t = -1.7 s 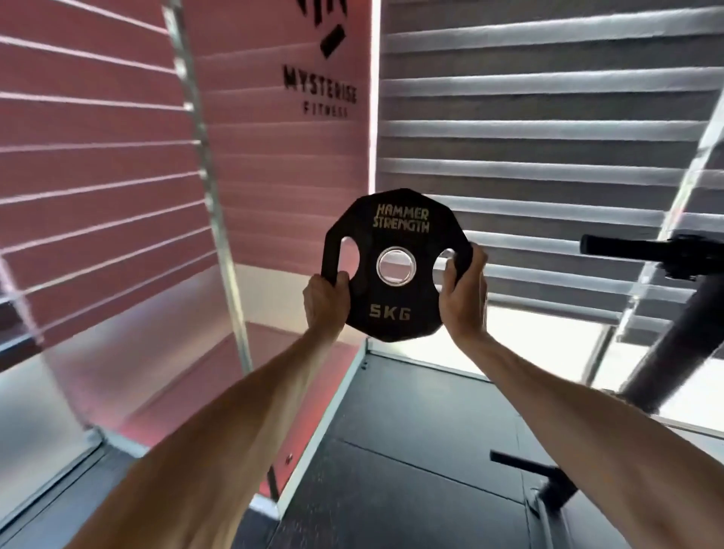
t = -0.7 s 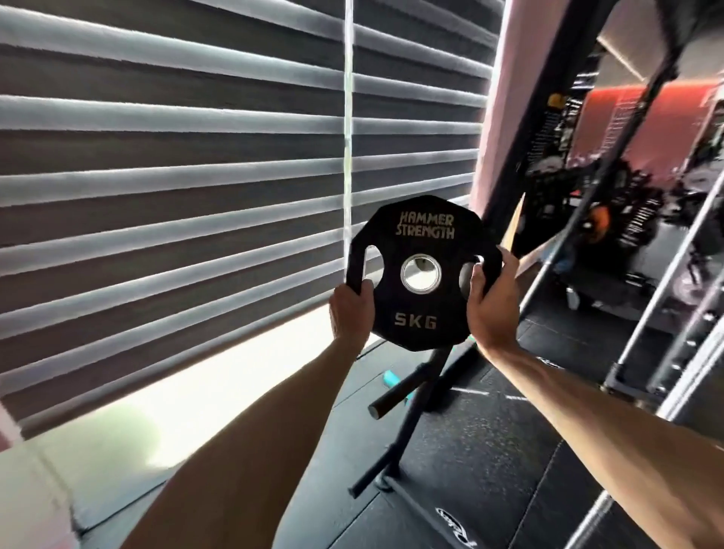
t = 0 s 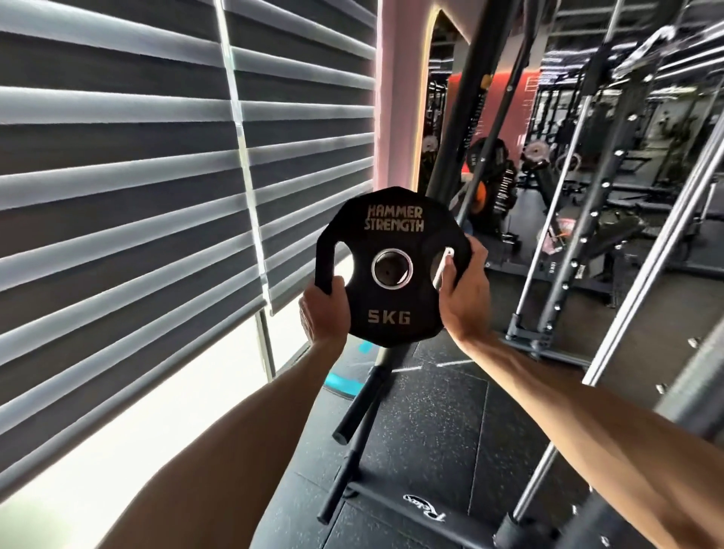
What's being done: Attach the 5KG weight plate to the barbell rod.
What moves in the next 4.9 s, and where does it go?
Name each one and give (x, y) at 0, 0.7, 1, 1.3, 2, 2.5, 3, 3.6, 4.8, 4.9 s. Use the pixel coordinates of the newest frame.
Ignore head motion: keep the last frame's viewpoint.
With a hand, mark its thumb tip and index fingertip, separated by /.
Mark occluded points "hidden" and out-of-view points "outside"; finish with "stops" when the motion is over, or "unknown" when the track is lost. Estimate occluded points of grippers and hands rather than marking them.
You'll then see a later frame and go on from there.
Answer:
black 5KG weight plate: (391, 267) (399, 248) (406, 240) (410, 238) (398, 233) hidden hidden hidden hidden hidden
left hand: (336, 280)/(339, 294) (356, 260)/(340, 263) (365, 251)/(337, 258) (372, 247)/(345, 255) (474, 193)/(473, 200) outside outside outside outside outside
right hand: (452, 255)/(465, 237) (449, 257)/(471, 232) (455, 250)/(473, 228) (460, 248)/(477, 231) (543, 243)/(546, 260) outside outside outside outside outside

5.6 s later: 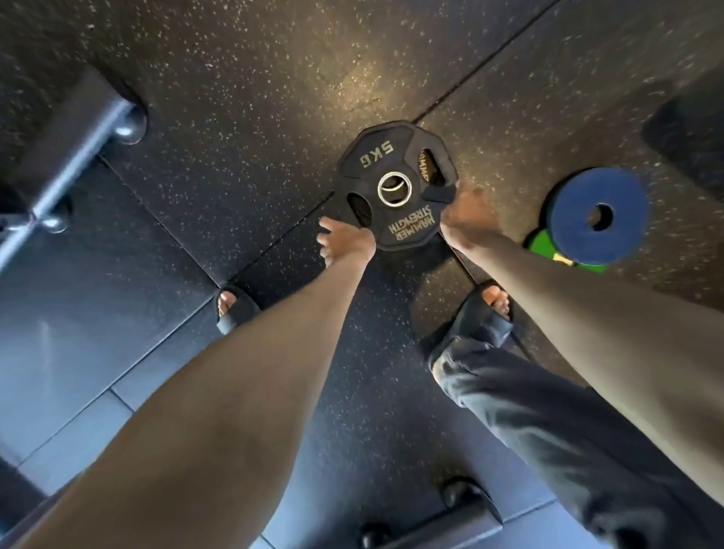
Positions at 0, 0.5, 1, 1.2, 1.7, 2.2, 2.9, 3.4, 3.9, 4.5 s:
black 5KG weight plate: (395, 187) (399, 191) (394, 180) (385, 151) hidden hidden hidden hidden outside outside
left hand: (359, 235)/(330, 228) (361, 210)/(342, 215) (342, 201)/(328, 201) (298, 171)/(272, 163) unknown
right hand: (454, 208)/(460, 187) (430, 171)/(452, 154) (425, 141)/(442, 146) (447, 102)/(471, 106) unknown

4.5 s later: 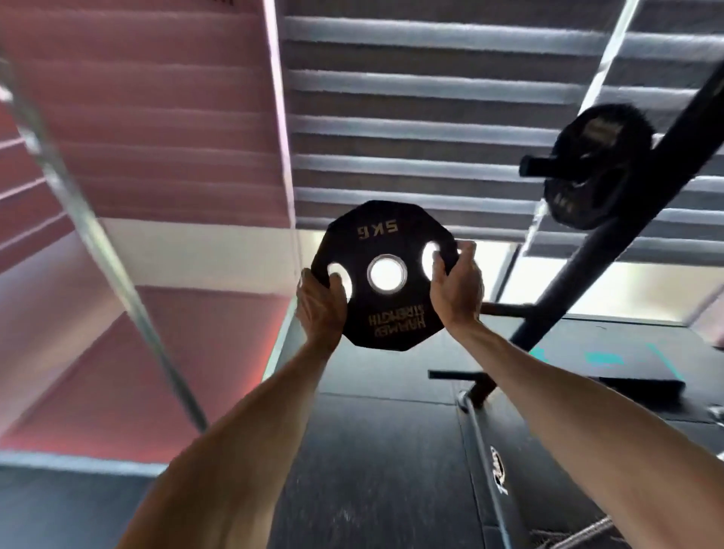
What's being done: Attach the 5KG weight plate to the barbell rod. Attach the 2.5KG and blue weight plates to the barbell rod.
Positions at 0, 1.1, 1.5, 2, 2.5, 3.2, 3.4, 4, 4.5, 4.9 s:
black 5KG weight plate: (387, 274) (558, 190) (573, 200) (587, 205) (623, 207) (610, 194) (610, 194) hidden hidden hidden
left hand: (332, 267)/(323, 272) (484, 144)/(483, 147) (494, 159)/(497, 157) (512, 165)/(512, 154) (544, 173)/(537, 155) (507, 295)/(504, 301) (529, 387)/(520, 392) outside outside outside
right hand: (441, 248)/(455, 245) (573, 153)/(596, 147) (567, 155)/(587, 153) (558, 165)/(597, 150) (592, 164)/(639, 139) (543, 320)/(559, 335) (530, 440)/(534, 458) outside outside outside

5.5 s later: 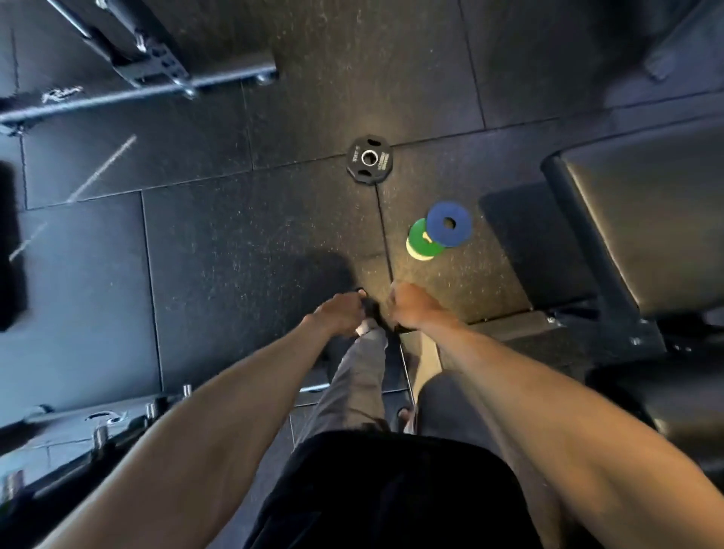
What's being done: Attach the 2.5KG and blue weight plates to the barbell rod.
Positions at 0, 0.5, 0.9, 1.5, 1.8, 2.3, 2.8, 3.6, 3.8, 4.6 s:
small black 2.5KG weight plate: (369, 160) (369, 160) (369, 160) (371, 158) (373, 158) (410, 179) (407, 192) (426, 180) (436, 185) (452, 399)
blue Rogue weight plate: (449, 224) (449, 224) (449, 224) (449, 224) (449, 224) (451, 223) (451, 227) (447, 230) (454, 258) (410, 449)
left hand: (364, 307)/(359, 311) (367, 153)/(363, 161) (369, 153)/(367, 154) (366, 180)/(369, 171) (371, 178)/(375, 173) (423, 185)/(417, 187) (416, 207)/(412, 206) (428, 181)/(432, 174) (439, 190)/(448, 188) (450, 408)/(464, 408)
right hand: (390, 302)/(395, 306) (394, 156)/(394, 164) (390, 150)/(387, 154) (381, 190)/(382, 190) (385, 197)/(387, 197) (433, 214)/(446, 214) (427, 215)/(450, 211) (443, 223)/(452, 227) (446, 249)/(457, 254) (412, 452)/(408, 452)

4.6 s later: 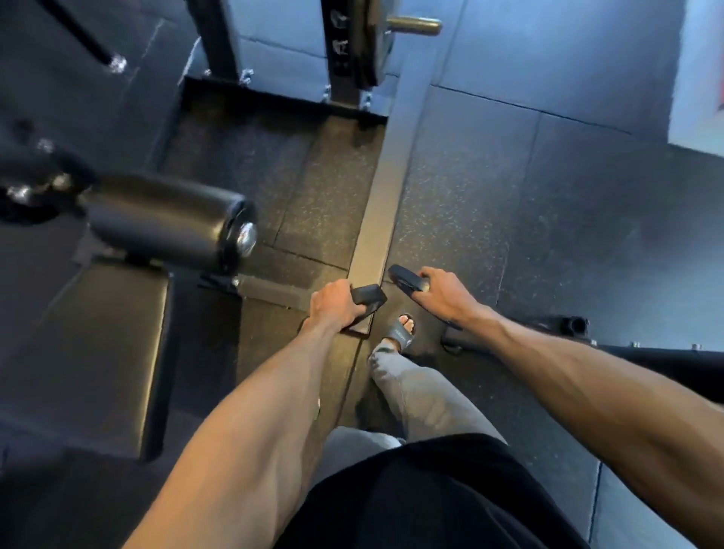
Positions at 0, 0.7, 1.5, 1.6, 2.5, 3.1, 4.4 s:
small black 2.5KG weight plate: (356, 306) (583, 39) outside outside outside outside outside
blue Rogue weight plate: (409, 281) (614, 126) outside outside outside outside outside
left hand: (363, 306)/(350, 298) outside/(589, 15) outside outside outside outside outside
right hand: (410, 292)/(413, 290) (632, 97)/(651, 78) outside outside outside outside outside

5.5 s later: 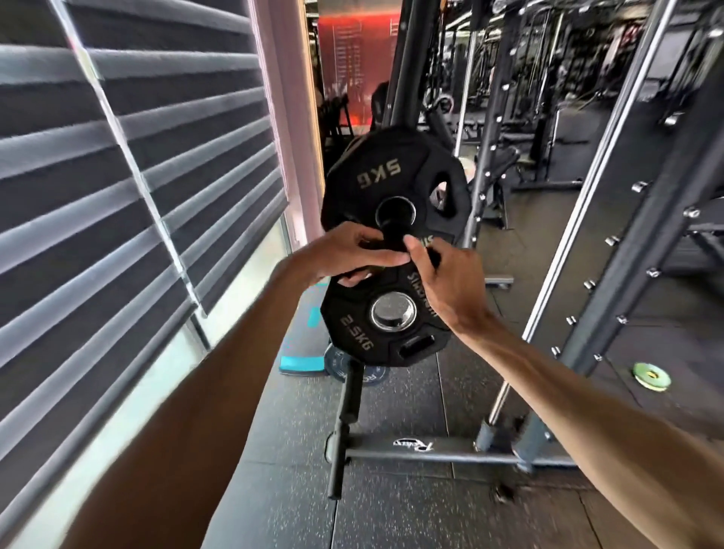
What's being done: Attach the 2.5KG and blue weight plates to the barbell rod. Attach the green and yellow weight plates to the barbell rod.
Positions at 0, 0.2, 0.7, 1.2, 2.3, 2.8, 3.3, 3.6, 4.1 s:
small black 2.5KG weight plate: (391, 306) (396, 268) (392, 224) (395, 230) (401, 217) hidden hidden hidden hidden
left hand: (405, 257)/(381, 265) (410, 211)/(381, 221) (380, 127)/(366, 162) (372, 143)/(366, 166) (613, 195)/(613, 195) (692, 394)/(682, 395) (718, 413)/(701, 416) outside outside
right hand: (413, 233)/(426, 266) (422, 184)/(434, 222) (411, 141)/(427, 181) (412, 153)/(428, 171) (628, 206)/(620, 213) outside outside outside outside

